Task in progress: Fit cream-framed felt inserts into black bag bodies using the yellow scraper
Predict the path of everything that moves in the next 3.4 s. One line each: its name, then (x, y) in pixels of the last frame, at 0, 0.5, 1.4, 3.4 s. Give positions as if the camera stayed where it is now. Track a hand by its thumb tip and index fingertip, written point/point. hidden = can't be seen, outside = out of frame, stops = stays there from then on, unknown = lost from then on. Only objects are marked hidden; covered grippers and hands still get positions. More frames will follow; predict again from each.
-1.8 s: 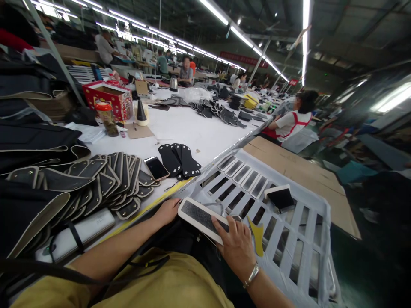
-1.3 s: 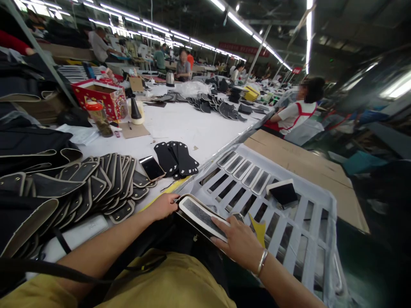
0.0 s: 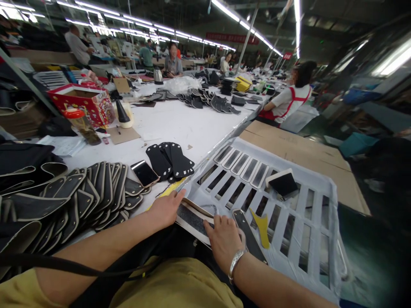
black bag body: (180, 245) (189, 252) (211, 263) (222, 265)
left hand: (171, 210)/(184, 191) (185, 231)/(186, 233) (215, 258)/(213, 255) (221, 264)/(241, 252)
right hand: (213, 234)/(208, 224) (217, 259)/(213, 218) (233, 245)/(234, 245) unknown

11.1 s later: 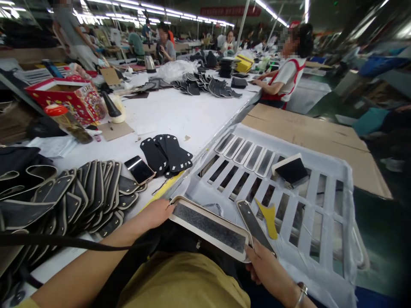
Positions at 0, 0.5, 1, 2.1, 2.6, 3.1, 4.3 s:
right hand: (245, 243)/(239, 238) (253, 260)/(236, 241) (254, 257)/(237, 245) (252, 259)/(235, 243) (253, 258)/(237, 244) (256, 259)/(233, 245) (253, 257)/(238, 244)

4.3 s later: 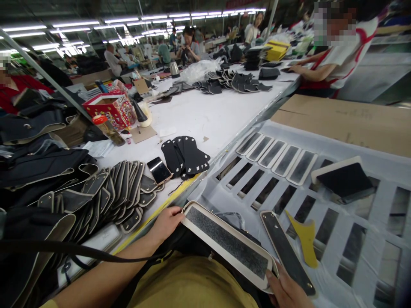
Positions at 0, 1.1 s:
left hand: (185, 214)/(186, 220) (187, 211)/(177, 220)

